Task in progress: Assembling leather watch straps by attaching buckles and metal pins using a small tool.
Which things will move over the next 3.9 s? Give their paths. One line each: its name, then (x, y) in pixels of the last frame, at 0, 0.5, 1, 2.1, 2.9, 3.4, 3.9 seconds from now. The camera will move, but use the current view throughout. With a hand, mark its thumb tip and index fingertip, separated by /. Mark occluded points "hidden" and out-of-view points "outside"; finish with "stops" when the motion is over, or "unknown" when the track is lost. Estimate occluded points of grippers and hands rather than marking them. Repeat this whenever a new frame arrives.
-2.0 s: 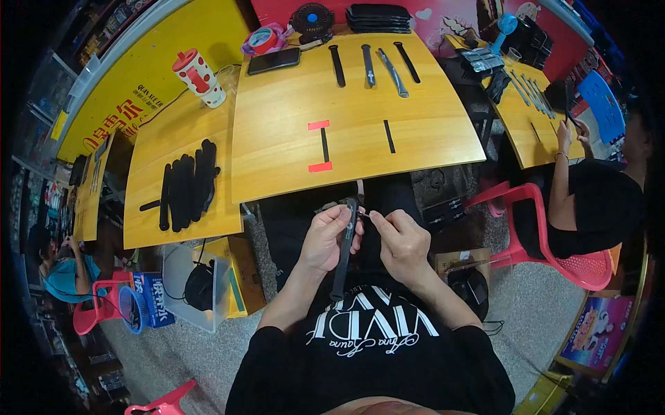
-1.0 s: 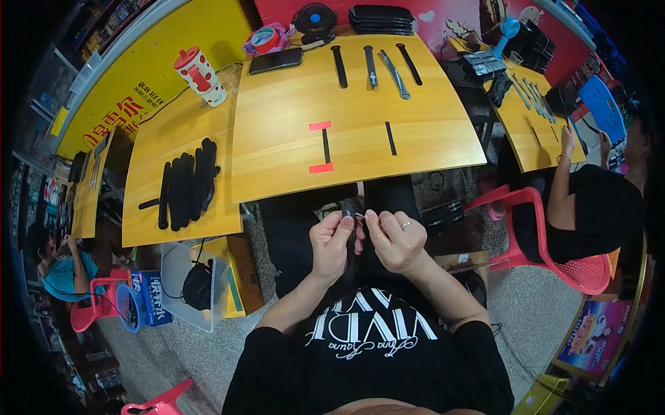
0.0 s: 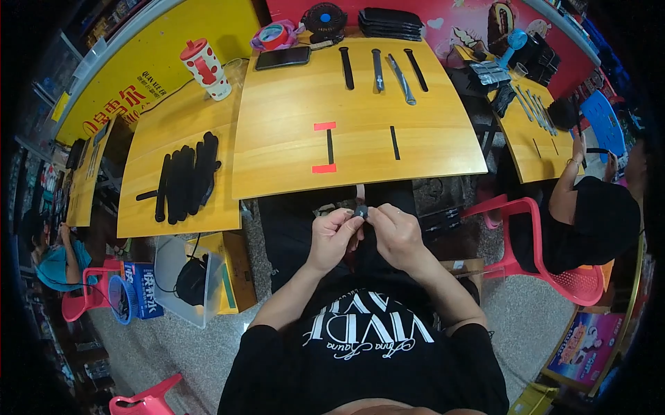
bunch of black watch straps: (354, 228) (352, 228) (343, 238) (338, 249) (345, 230) (353, 260) (347, 259)
small metal tool: (369, 215) (368, 211) (456, 164) (363, 217) (362, 221) (361, 231) hidden
left hand: (357, 215)/(360, 226) (357, 213)/(363, 224) (345, 225)/(352, 234) (344, 215)/(357, 220) (353, 225)/(359, 216) (352, 221)/(363, 217) (351, 219)/(362, 221)
right hand: (372, 228)/(371, 211) (378, 224)/(373, 211) (458, 167)/(452, 168) (372, 233)/(372, 215) (364, 222)/(370, 224) (367, 234)/(371, 225) (363, 240)/(372, 228)

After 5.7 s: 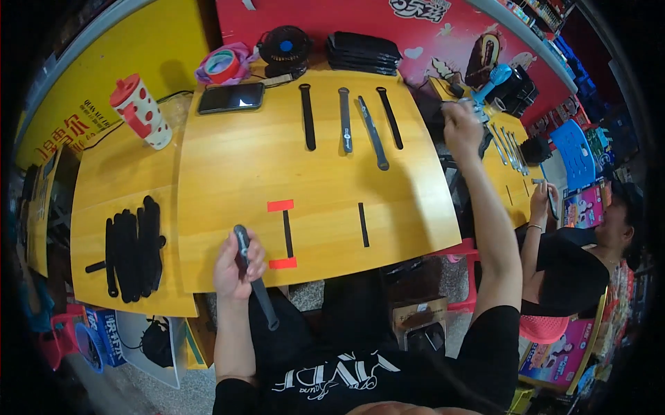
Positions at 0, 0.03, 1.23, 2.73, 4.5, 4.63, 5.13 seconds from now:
bunch of black watch straps: (256, 280) (257, 280) (314, 350) (319, 332) (319, 325) (317, 325) (300, 349)
small metal tool: hidden hidden (337, 321) (332, 322) (326, 313) hidden hidden
black watch strap: (432, 101) (419, 105) (414, 130) stops
left hand: (228, 233)/(249, 233) (227, 233)/(249, 233) (315, 312)/(332, 313) (324, 325)/(332, 327) (319, 315)/(316, 317) (317, 315)/(318, 313) (324, 325)/(335, 321)
right hand: (449, 112)/(445, 107) (444, 120)/(440, 117) (350, 326)/(347, 320) (347, 327)/(342, 315) (336, 326)/(337, 318) (328, 323)/(336, 319) (332, 324)/(343, 323)

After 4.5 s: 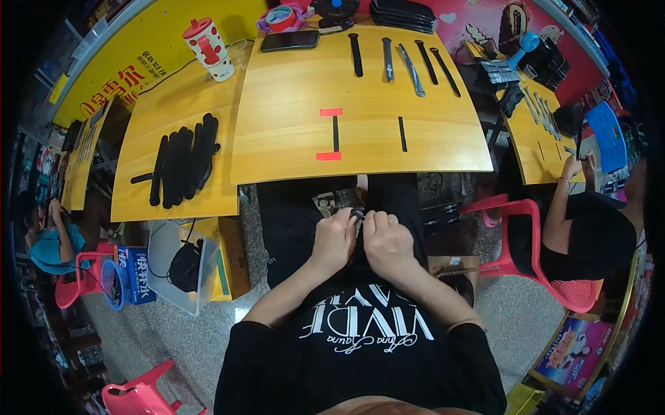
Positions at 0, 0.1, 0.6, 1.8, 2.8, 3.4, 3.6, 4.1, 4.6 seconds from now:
bunch of black watch straps: (354, 230) (353, 229) (333, 252) (350, 250) (331, 244) (210, 190) (215, 198) (269, 174) (262, 171)
small metal tool: (363, 217) hidden hidden hidden hidden hidden hidden hidden (346, 64)
black watch strap: hidden hidden hidden hidden hidden hidden (365, 300) (350, 6) (326, 50)
left hand: (356, 221)/(352, 224) (354, 218)/(355, 217) (360, 227)/(370, 226) (365, 210)/(374, 216) (332, 195)/(343, 211) (173, 177)/(183, 174) (175, 173)/(186, 170) (242, 128)/(258, 131) (242, 133)/(259, 136)
right hand: (371, 232)/(373, 223) (364, 228)/(372, 224) (367, 225)/(378, 229) (373, 223)/(390, 221) (346, 246)/(362, 236) (386, 337)/(406, 312) (444, 256)/(453, 258) outside (344, 65)/(344, 69)

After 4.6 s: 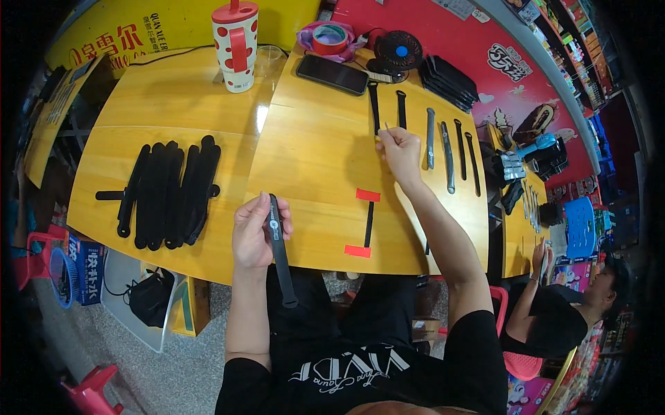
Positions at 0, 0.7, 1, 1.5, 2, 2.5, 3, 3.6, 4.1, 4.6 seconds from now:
bunch of black watch straps: (279, 252) (318, 299) (344, 342) (348, 349) (349, 349) (353, 337) (360, 334) (358, 350) (348, 337) (346, 341)
small metal tool: (387, 128) (374, 282) (378, 324) (377, 321) (376, 320) (377, 322) (374, 327) (397, 316) (385, 318) (385, 319)
black watch strap: (375, 107) (381, 119) stops
left hand: (259, 193)/(282, 204) (317, 248)/(336, 245) (358, 303)/(371, 305) (361, 314)/(370, 317) (362, 314)/(370, 318) (365, 317)/(369, 322) (368, 323)/(368, 331) (371, 345)/(370, 342) (366, 314)/(373, 314) (368, 314)/(373, 314)
right hand: (385, 128)/(382, 132) (384, 297)/(377, 287) (384, 329)/(384, 323) (383, 333)/(384, 324) (383, 333)/(385, 322) (382, 335)/(387, 322) (377, 335)/(382, 322) (408, 323)/(410, 315) (392, 325)/(394, 321) (391, 327)/(392, 324)

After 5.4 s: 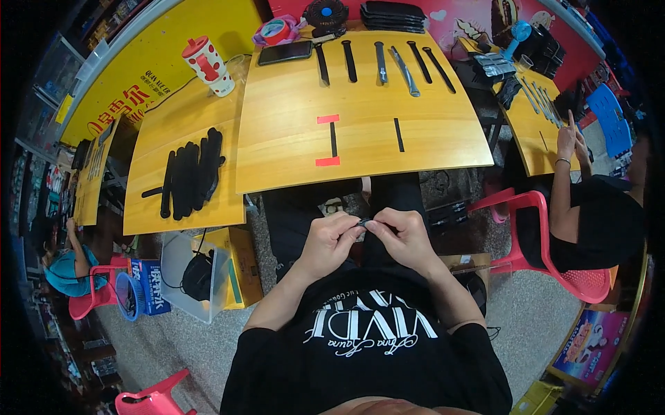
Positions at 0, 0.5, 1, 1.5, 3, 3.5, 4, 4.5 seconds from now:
bunch of black watch straps: (348, 233) (352, 268) (360, 263) (357, 263) (352, 256) (352, 258) (356, 255) (345, 264)
small metal tool: (368, 222) (368, 225) (371, 232) (374, 240) (377, 225) (383, 226) hidden hidden
left hand: (360, 227)/(362, 222) (357, 224)/(369, 230) (366, 236)/(381, 232) (367, 236)/(367, 232) (354, 214)/(374, 218) (362, 222)/(376, 226) (364, 217)/(372, 219) (351, 217)/(358, 221)
right hand: (369, 227)/(375, 229) (373, 227)/(380, 224) (382, 231)/(386, 233) (379, 240)/(381, 238) (387, 232)/(388, 227) (386, 230)/(389, 227) (379, 225)/(388, 233) (353, 227)/(365, 215)

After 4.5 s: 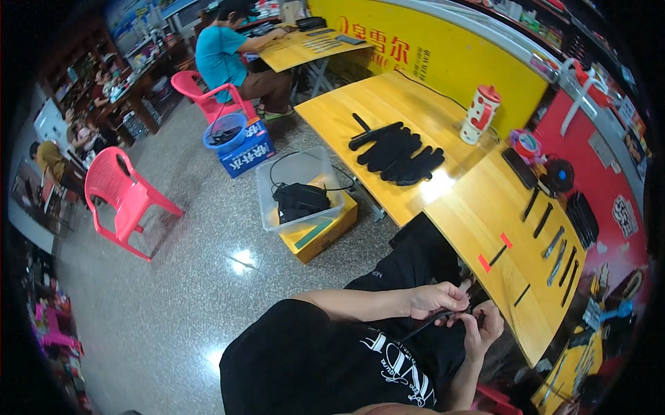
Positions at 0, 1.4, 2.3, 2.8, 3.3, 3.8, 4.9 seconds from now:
bunch of black watch straps: (426, 324) (426, 324) (427, 315) (428, 317) (336, 184) (397, 290) (428, 310)
black watch strap: hidden hidden hidden hidden (445, 327) (538, 154) (503, 196)
left hand: (466, 305)/(464, 312) (450, 311)/(452, 314) (450, 304)/(443, 307) (449, 303)/(440, 309) (328, 139)/(336, 144) (420, 272)/(428, 277) (456, 291)/(460, 299)
right hand: (460, 311)/(473, 313) (450, 327)/(460, 322) (436, 328)/(443, 329) (438, 330)/(444, 330) (476, 377)/(480, 378) (551, 181)/(551, 180) (459, 319)/(466, 309)

